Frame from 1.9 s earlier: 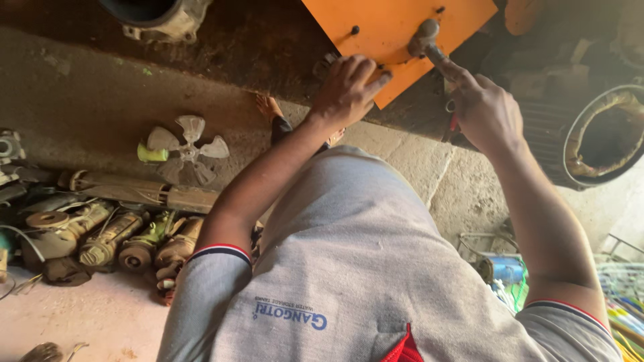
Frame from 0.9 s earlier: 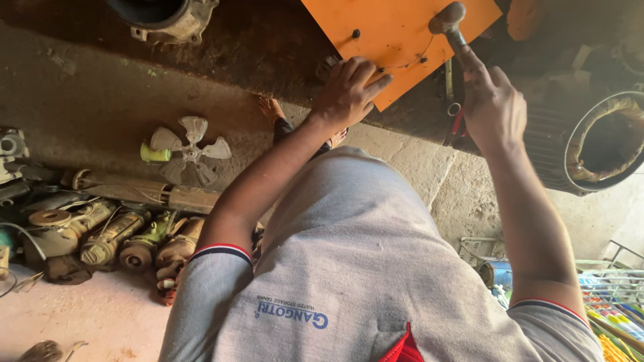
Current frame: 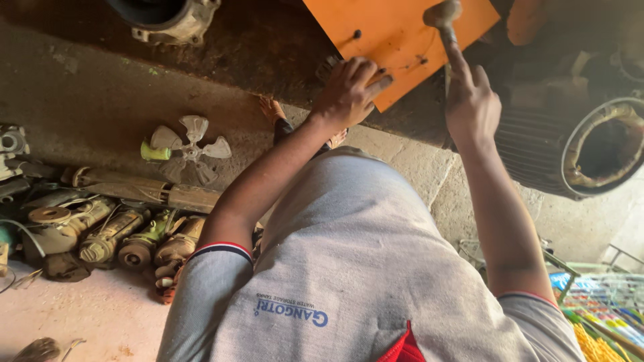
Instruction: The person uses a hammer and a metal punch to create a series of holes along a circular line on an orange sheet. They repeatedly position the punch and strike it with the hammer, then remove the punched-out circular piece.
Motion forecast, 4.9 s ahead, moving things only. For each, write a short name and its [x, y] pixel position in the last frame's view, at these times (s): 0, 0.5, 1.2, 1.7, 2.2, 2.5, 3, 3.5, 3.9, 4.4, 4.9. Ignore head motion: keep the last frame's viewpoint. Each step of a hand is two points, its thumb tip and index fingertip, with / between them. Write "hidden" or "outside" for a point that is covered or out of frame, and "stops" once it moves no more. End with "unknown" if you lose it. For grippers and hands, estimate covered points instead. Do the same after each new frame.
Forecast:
metal hammer: [449, 38] [458, 29] [450, 20] [443, 13] [444, 17] [446, 20] [449, 22] [447, 30] [455, 34] [454, 29] [460, 28]
left hand: [373, 99]/[388, 78] [374, 102]/[391, 80] [375, 95]/[391, 78] [374, 96]/[391, 78] [375, 97]/[391, 78] [375, 95]/[391, 77] [376, 94]/[392, 75] [374, 86]/[391, 72] [375, 83]/[392, 69] [373, 85]/[390, 70] [373, 90]/[390, 69]
right hand: [457, 72]/[457, 46] [460, 67]/[464, 36] [454, 59]/[456, 27] [451, 51]/[451, 23] [450, 48]/[452, 18] [456, 56]/[455, 26] [457, 61]/[459, 32] [457, 65]/[455, 40] [463, 68]/[463, 42] [461, 64]/[461, 38] [466, 65]/[469, 41]

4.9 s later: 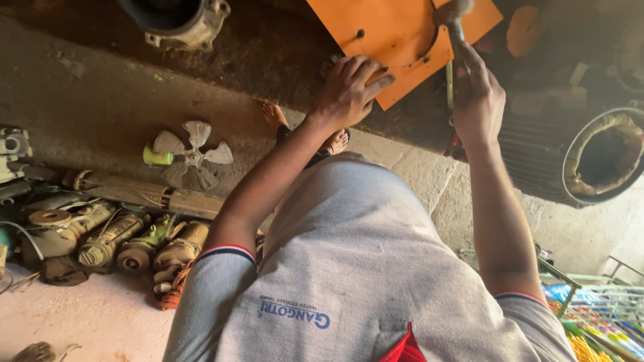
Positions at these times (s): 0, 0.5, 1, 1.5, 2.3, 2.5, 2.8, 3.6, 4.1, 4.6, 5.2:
metal hammer: [457, 33] [434, 46] [410, 55] [401, 59] [408, 61] [404, 65] [405, 62] [391, 62] [388, 61] [394, 68] [403, 64]
left hand: [373, 94]/[389, 73] [367, 110]/[348, 62] [359, 108]/[359, 79] [359, 106]/[359, 82] [359, 106]/[359, 82] [358, 105]/[359, 81] [359, 104]/[360, 80] [361, 105]/[345, 55] [360, 104]/[344, 53] [361, 106]/[345, 61] [361, 107]/[346, 62]
right hand: [463, 70]/[466, 45] [443, 82]/[444, 54] [426, 91]/[420, 65] [419, 92]/[414, 70] [423, 91]/[420, 70] [421, 96]/[415, 76] [422, 94]/[416, 71] [403, 89]/[401, 71] [405, 93]/[402, 72] [413, 92]/[407, 72] [422, 93]/[417, 74]

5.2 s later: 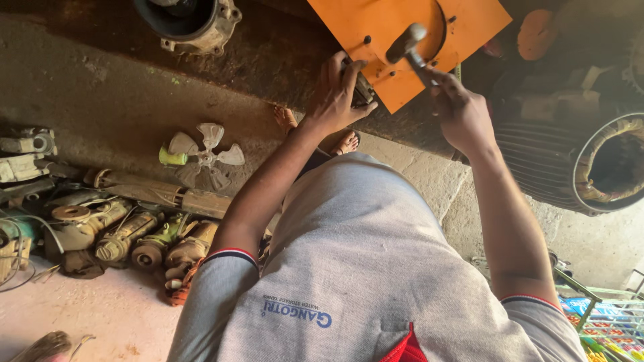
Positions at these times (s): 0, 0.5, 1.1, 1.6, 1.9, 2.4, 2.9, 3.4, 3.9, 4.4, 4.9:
metal hammer: [417, 62] [421, 65] [435, 62] [428, 63] [411, 52] [395, 50] [397, 36] [397, 28] [394, 21] [388, 27] [386, 31]
orange sheet: [406, 34] [406, 35] [408, 37] [406, 31] [404, 26] [394, 18] [391, 3] outside outside outside outside
left hand: [373, 105]/[360, 60] [372, 104]/[359, 60] [373, 105]/[361, 60] [373, 105]/[360, 56] [375, 105]/[358, 48] [356, 59]/[350, 30] [355, 60]/[350, 27] [352, 53]/[351, 25] [353, 29]/outside [352, 37]/outside [354, 39]/outside
right hand: [435, 91]/[431, 72] [439, 92]/[435, 71] [447, 90]/[445, 71] [439, 93]/[438, 69] [418, 86]/[417, 65] [406, 87]/[406, 64] [399, 74]/[405, 53] [395, 64]/[401, 43] [390, 59]/[397, 38] [389, 66]/[395, 44] [387, 67]/[394, 45]

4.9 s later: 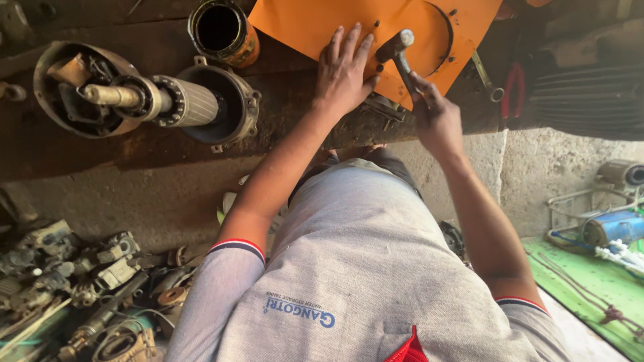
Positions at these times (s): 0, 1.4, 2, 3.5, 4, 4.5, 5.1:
metal hammer: [404, 67] [406, 73] [403, 67] [403, 55] [460, 37] [452, 25] [453, 52]
orange sheet: [385, 26] [379, 29] [381, 26] [383, 26] [378, 37] [393, 46] [421, 45]
orange circular cut-out piece: hidden hidden hidden hidden hidden [403, 60] [391, 87]
metal housing with studs: [383, 108] [383, 108] [383, 108] [383, 108] [389, 120] [377, 112] [334, 109]
left hand: [374, 78]/[368, 33] [372, 77]/[362, 32] [369, 79]/[362, 29] [371, 76]/[368, 18] [400, 104]/[377, 59] [394, 117]/[356, 92] [350, 131]/[329, 76]
right hand: [416, 97]/[416, 75] [423, 101]/[420, 80] [417, 99]/[415, 73] [416, 88]/[417, 66] [473, 62]/[478, 36] [470, 43]/[470, 18] [475, 70]/[472, 49]

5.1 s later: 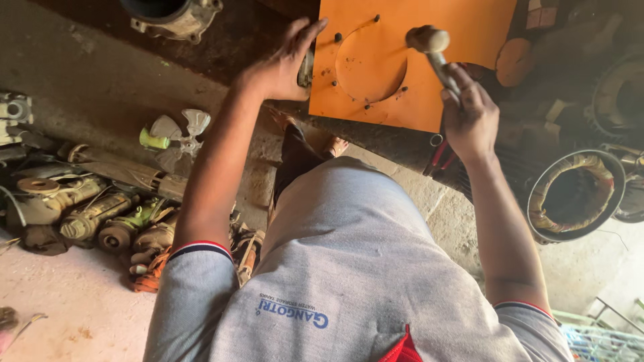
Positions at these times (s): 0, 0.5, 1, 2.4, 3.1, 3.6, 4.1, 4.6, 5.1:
metal hammer: [439, 64] [429, 63] [427, 56] [425, 65] [420, 58] [428, 60] [426, 53] [449, 42] [430, 62]
orange sheet: [415, 48] [426, 53] [427, 54] [433, 52] [436, 51] [433, 51] [436, 48] [431, 50] [431, 51]
orange circular cut-out piece: [371, 63] [388, 70] stops
left hand: [310, 94]/[319, 20] [378, 33]/[385, 25] [376, 36]/[385, 29] [362, 44]/[379, 28] [362, 44]/[380, 24] [364, 43]/[378, 27] [362, 42]/[377, 21] [365, 40]/[380, 27] [362, 38]/[384, 26]
right hand: [447, 93]/[456, 70] [439, 89]/[438, 63] [439, 85]/[438, 61] [440, 82]/[430, 63] [439, 84]/[429, 61] [442, 82]/[435, 59] [442, 78]/[434, 58] [460, 80]/[457, 55] [444, 88]/[438, 63]

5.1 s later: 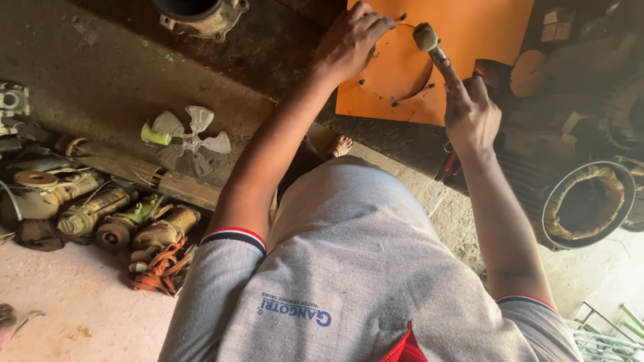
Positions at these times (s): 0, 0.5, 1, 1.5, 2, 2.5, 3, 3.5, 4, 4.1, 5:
metal hammer: [438, 56] [427, 63] [433, 67] [433, 69] [432, 75] [429, 69] [430, 68] [433, 59] [426, 54] [435, 54] [457, 87]
orange sheet: [437, 46] [434, 45] [433, 48] [432, 49] [429, 51] [430, 50] [434, 50] [430, 53] [429, 48] [431, 48] [422, 49]
orange circular cut-out piece: [397, 62] [397, 62] [397, 62] [397, 62] [397, 62] [397, 62] [397, 62] [397, 62] [397, 62] [397, 62] [382, 56]
left hand: [367, 32]/[390, 20] [365, 36]/[386, 20] [366, 33]/[386, 21] [366, 32]/[386, 20] [364, 31]/[386, 20] [367, 33]/[386, 20] [363, 43]/[370, 15] [348, 51]/[359, 22] [337, 48]/[346, 14] [339, 48]/[349, 18] [373, 79]/[373, 81]
right hand: [451, 83]/[446, 58] [450, 93]/[434, 68] [451, 100]/[440, 72] [447, 106]/[440, 75] [447, 115]/[437, 83] [445, 101]/[435, 74] [449, 94]/[436, 70] [452, 83]/[446, 61] [445, 77]/[442, 58] [448, 80]/[447, 60] [462, 119]/[468, 97]

